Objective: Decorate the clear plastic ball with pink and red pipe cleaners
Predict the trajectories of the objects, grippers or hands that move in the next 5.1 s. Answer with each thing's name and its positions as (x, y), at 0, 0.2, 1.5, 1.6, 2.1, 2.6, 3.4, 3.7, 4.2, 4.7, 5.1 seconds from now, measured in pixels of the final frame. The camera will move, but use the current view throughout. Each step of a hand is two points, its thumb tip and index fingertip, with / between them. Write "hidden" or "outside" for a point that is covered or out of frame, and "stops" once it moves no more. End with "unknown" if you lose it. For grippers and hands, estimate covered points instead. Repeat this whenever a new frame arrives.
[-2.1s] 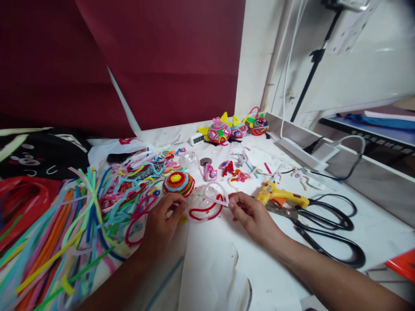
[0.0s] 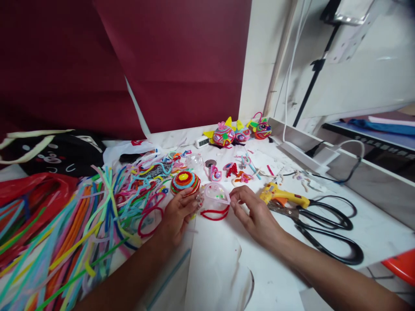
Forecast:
pale pink pipe cleaner: (211, 187) (209, 191) (207, 210) (207, 210) (207, 209) (208, 208) (207, 210) (207, 212) (210, 213) stops
left hand: (200, 202)/(194, 191) (202, 205)/(197, 192) (203, 207)/(203, 197) (203, 207)/(202, 198) (203, 207)/(201, 197) (204, 206)/(202, 199) (204, 210)/(203, 198) (206, 213)/(204, 197) (205, 215)/(205, 199) stops
right hand: (234, 202)/(232, 206) (228, 204)/(229, 211) (226, 208)/(226, 212) (227, 207)/(226, 211) (226, 207)/(226, 211) (228, 205)/(229, 211) (222, 206)/(228, 212) (223, 205)/(229, 213) (223, 206)/(230, 214) stops

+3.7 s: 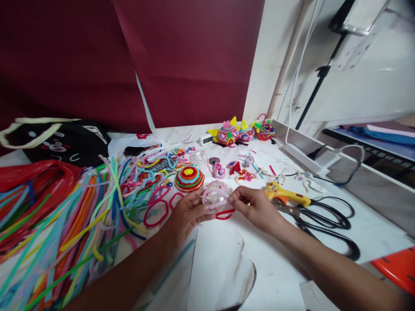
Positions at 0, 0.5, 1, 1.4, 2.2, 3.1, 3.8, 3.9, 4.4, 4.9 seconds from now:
pale pink pipe cleaner: (213, 205) (217, 206) (217, 207) (217, 207) (215, 206) (211, 191) stops
left hand: (213, 205)/(209, 191) (212, 207)/(211, 193) (212, 208)/(212, 193) (212, 207)/(211, 195) (212, 203)/(208, 191) (209, 200)/(205, 191) stops
right hand: (229, 198)/(235, 206) (230, 199)/(235, 208) (232, 199)/(237, 208) (230, 201)/(236, 209) (226, 201)/(234, 201) (223, 203)/(232, 192) (225, 201)/(228, 189) (225, 201)/(228, 188) (225, 201)/(229, 189) (225, 196)/(228, 194)

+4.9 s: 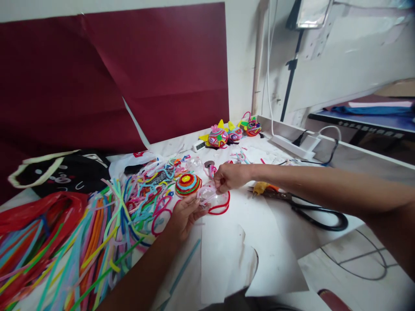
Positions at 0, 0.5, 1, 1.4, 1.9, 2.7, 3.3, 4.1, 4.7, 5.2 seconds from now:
left hand: (204, 200)/(203, 196) (198, 197)/(200, 195) (206, 204)/(203, 193) (205, 203)/(204, 191) stops
right hand: (220, 194)/(222, 192) (221, 192)/(225, 191) (224, 187)/(224, 186) (225, 194)/(226, 192) (224, 193)/(225, 192) (223, 193)/(223, 193) (221, 193)/(221, 193) (222, 198)/(228, 196) (222, 200)/(228, 179) (222, 204)/(226, 177)

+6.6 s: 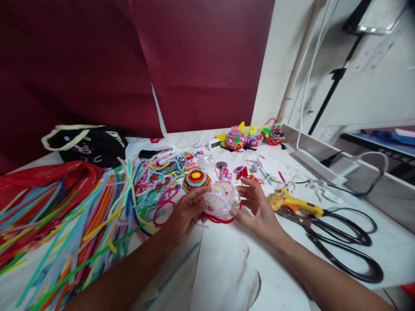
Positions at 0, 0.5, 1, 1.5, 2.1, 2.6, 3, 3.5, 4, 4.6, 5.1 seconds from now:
pale pink pipe cleaner: (216, 205) (219, 209) (218, 211) (217, 204) (216, 199) (215, 200) (211, 201) (207, 201) (206, 201) (203, 199) (203, 196)
left hand: (208, 201)/(209, 190) (209, 210)/(214, 195) (209, 216)/(215, 196) (207, 203)/(207, 187) (206, 206)/(218, 196) (215, 211)/(217, 192) (219, 208)/(205, 185) (218, 205)/(203, 183) (218, 203)/(202, 184) (214, 202)/(200, 183) (212, 197)/(199, 182)
right hand: (231, 210)/(241, 181) (235, 217)/(242, 182) (236, 217)/(243, 183) (232, 211)/(242, 180) (229, 208)/(241, 181) (227, 209)/(240, 183) (226, 210)/(239, 183) (225, 210)/(240, 183) (224, 213)/(238, 185) (224, 220)/(234, 186) (231, 209)/(235, 190)

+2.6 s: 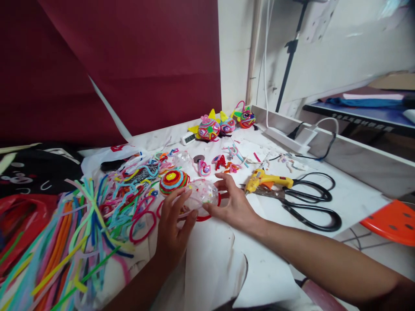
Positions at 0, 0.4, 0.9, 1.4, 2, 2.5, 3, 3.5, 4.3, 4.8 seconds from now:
clear plastic ball with red trim: (202, 197) (202, 199) (203, 199) (201, 200) (197, 201) stops
pale pink pipe cleaner: (190, 201) (187, 204) (184, 204) (182, 204) (178, 203) stops
yellow hot glue gun: (263, 179) (263, 179) (263, 179) (263, 179) (263, 179) (263, 179) (263, 177) (262, 178) (260, 165) (249, 173)
left hand: (193, 212)/(191, 193) (197, 209)/(178, 188) (195, 205)/(177, 186) (194, 204)/(176, 187) (189, 203)/(173, 187) (186, 200)/(173, 186) (185, 198)/(173, 185) (187, 202)/(173, 187) stops
right hand: (205, 207)/(214, 176) (204, 208)/(214, 177) (203, 209)/(214, 177) (202, 213)/(213, 179) (203, 219)/(209, 182) (207, 207)/(209, 186) (299, 188)/(293, 190) (278, 182)/(270, 178) (276, 177)/(274, 180) (249, 193)/(259, 187)

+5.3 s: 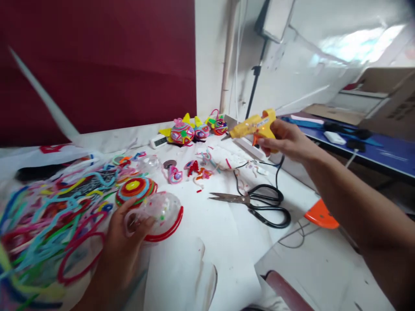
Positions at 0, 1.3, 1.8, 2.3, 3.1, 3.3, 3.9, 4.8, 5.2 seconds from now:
pale pink pipe cleaner: hidden (151, 206) (156, 207) (158, 208) (160, 209) (161, 209) (161, 209) stops
yellow hot glue gun: (255, 126) (222, 161) (216, 186) (216, 190) stops
right hand: (257, 143)/(262, 139) (219, 185)/(223, 189) (214, 204)/(212, 202) (214, 206)/(213, 205) stops

